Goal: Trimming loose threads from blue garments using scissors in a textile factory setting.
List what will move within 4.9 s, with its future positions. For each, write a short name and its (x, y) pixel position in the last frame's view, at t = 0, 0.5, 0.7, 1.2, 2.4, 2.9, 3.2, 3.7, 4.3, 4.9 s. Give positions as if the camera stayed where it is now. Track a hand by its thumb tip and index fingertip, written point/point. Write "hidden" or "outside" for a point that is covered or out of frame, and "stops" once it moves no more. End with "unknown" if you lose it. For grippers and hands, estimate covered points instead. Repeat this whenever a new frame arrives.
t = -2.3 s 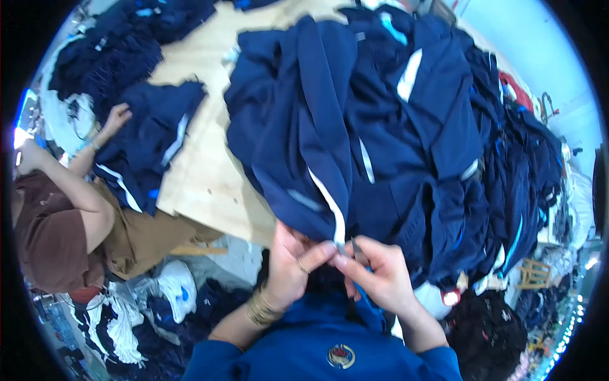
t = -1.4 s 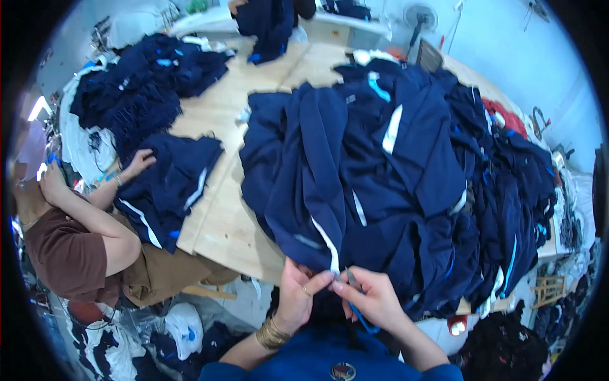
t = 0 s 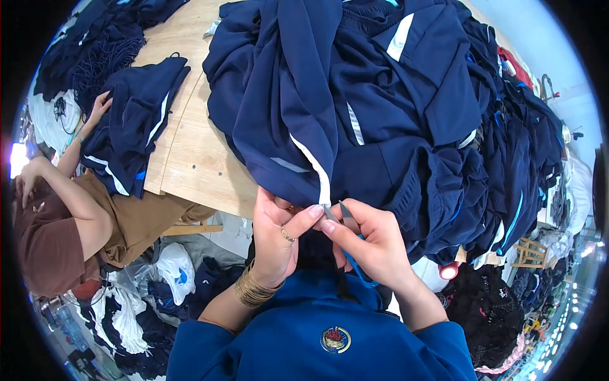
blue-handled thread snips: (350, 243) (349, 243) (348, 243) (355, 241) (351, 238) (353, 238) (355, 240) (354, 240) (353, 238) (355, 230)
left hand: (317, 207)/(288, 163) (315, 210)/(288, 167) (316, 210)/(287, 166) (319, 208)/(291, 163) (323, 204)/(295, 164) (326, 207)/(294, 164) (327, 207)/(304, 169) (326, 205)/(299, 166) stops
right hand: (325, 222)/(330, 234) (326, 226)/(329, 236) (327, 225)/(331, 237) (332, 224)/(336, 236) (332, 221)/(333, 222) (334, 221)/(333, 223) (334, 221)/(338, 226) (335, 222)/(341, 231) (333, 222)/(336, 222) (336, 215)/(335, 222)

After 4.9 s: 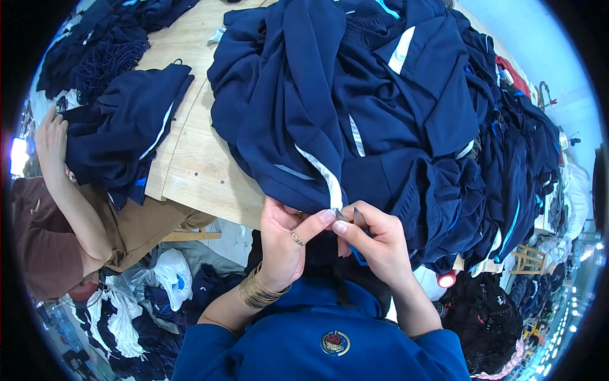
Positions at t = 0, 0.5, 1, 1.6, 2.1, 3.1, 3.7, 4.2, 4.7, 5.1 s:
navy pants with white stripe: (290, 97) (288, 96) (290, 99) (293, 98) (293, 93) (294, 96) (286, 102) (284, 106) stops
blue-handled thread snips: (355, 238) (353, 239) (349, 246) (376, 241) (373, 240) (386, 251) (350, 239) (336, 240) (351, 241) (355, 238)
left hand: (326, 211)/(298, 173) (330, 211)/(300, 171) (332, 216)/(300, 177) (325, 216)/(294, 174) (327, 220)/(293, 176) (328, 217)/(298, 175) (300, 223)/(287, 189) (297, 222)/(275, 184) (283, 215)/(272, 186) (284, 214)/(272, 183)
right hand: (336, 224)/(335, 230) (343, 207)/(336, 235) (347, 213)/(338, 240) (380, 205)/(370, 225) (338, 221)/(340, 212) (352, 243)/(355, 238) (319, 230)/(324, 218) (307, 230)/(313, 223) (321, 230)/(327, 224) (327, 228)/(333, 222)

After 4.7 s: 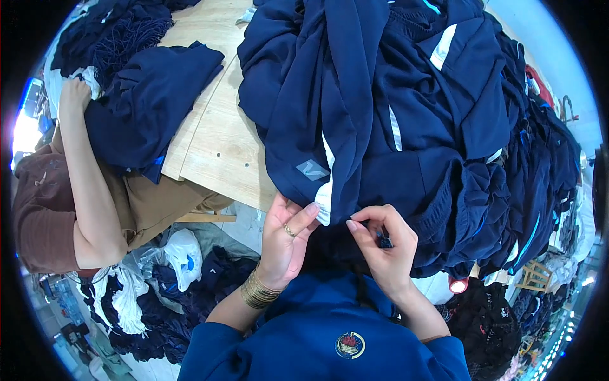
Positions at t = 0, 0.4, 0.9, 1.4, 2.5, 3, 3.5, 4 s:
navy pants with white stripe: (324, 91) (324, 90) (273, 43) (275, 46) (281, 48) (286, 43) (282, 41) (292, 39)
blue-handled thread snips: (383, 239) (387, 236) (395, 235) (380, 232) (379, 232) (378, 230) (379, 224) (387, 238)
left hand: (315, 205)/(304, 173) (316, 204)/(304, 170) (154, 142)/(153, 138) (178, 139)/(177, 126) (185, 122)/(184, 109) (189, 124)/(187, 111) (195, 127)/(192, 119) (235, 138)/(237, 125)
right hand: (353, 224)/(360, 219) (359, 222)/(366, 217) (364, 219)/(370, 216) (352, 221)/(358, 217) (353, 221)/(358, 217) (353, 220)/(358, 218) (354, 218)/(360, 216) (360, 221)/(365, 221)

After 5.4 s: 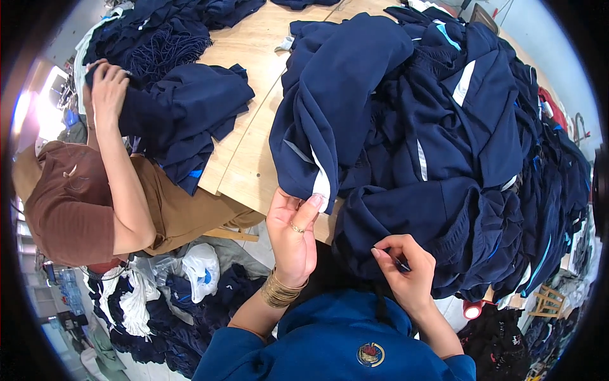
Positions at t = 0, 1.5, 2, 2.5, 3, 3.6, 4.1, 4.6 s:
navy pants with white stripe: (333, 93) (331, 93) (330, 93) (330, 92) (334, 92) (346, 84) (372, 88) (398, 97)
blue-handled thread snips: (401, 264) (397, 264) (396, 265) (396, 265) (409, 275) (428, 277) (442, 278) (425, 240)
left hand: (317, 198)/(303, 173) (321, 200)/(297, 177) (321, 201)/(289, 176) (297, 182)/(281, 169) (291, 189)/(293, 174) (294, 176)/(295, 164) (367, 194)/(365, 170) (399, 219)/(396, 181)
right hand: (377, 253)/(383, 248) (373, 254)/(378, 249) (373, 254)/(378, 249) (373, 256)/(379, 251) (388, 264)/(395, 261) (412, 264)/(418, 262) (426, 266)/(432, 263) (407, 227)/(425, 207)

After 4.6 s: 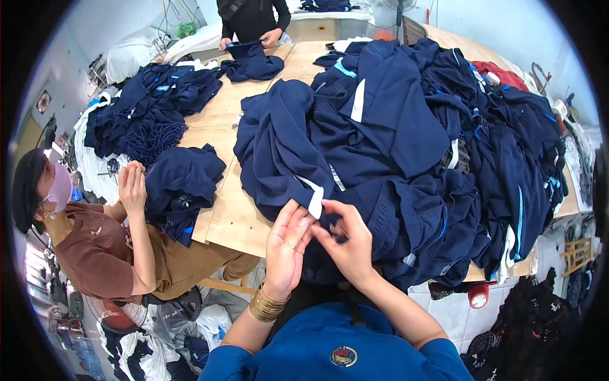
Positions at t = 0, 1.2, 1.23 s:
navy pants with white stripe: (278, 141) (268, 151) (267, 151)
blue-handled thread snips: (339, 231) (342, 208) (341, 208)
left hand: (304, 218)/(303, 195) (280, 212)/(281, 215) (280, 212)/(280, 215)
right hand: (320, 225)/(327, 206) (312, 208)/(311, 210) (312, 208)/(311, 210)

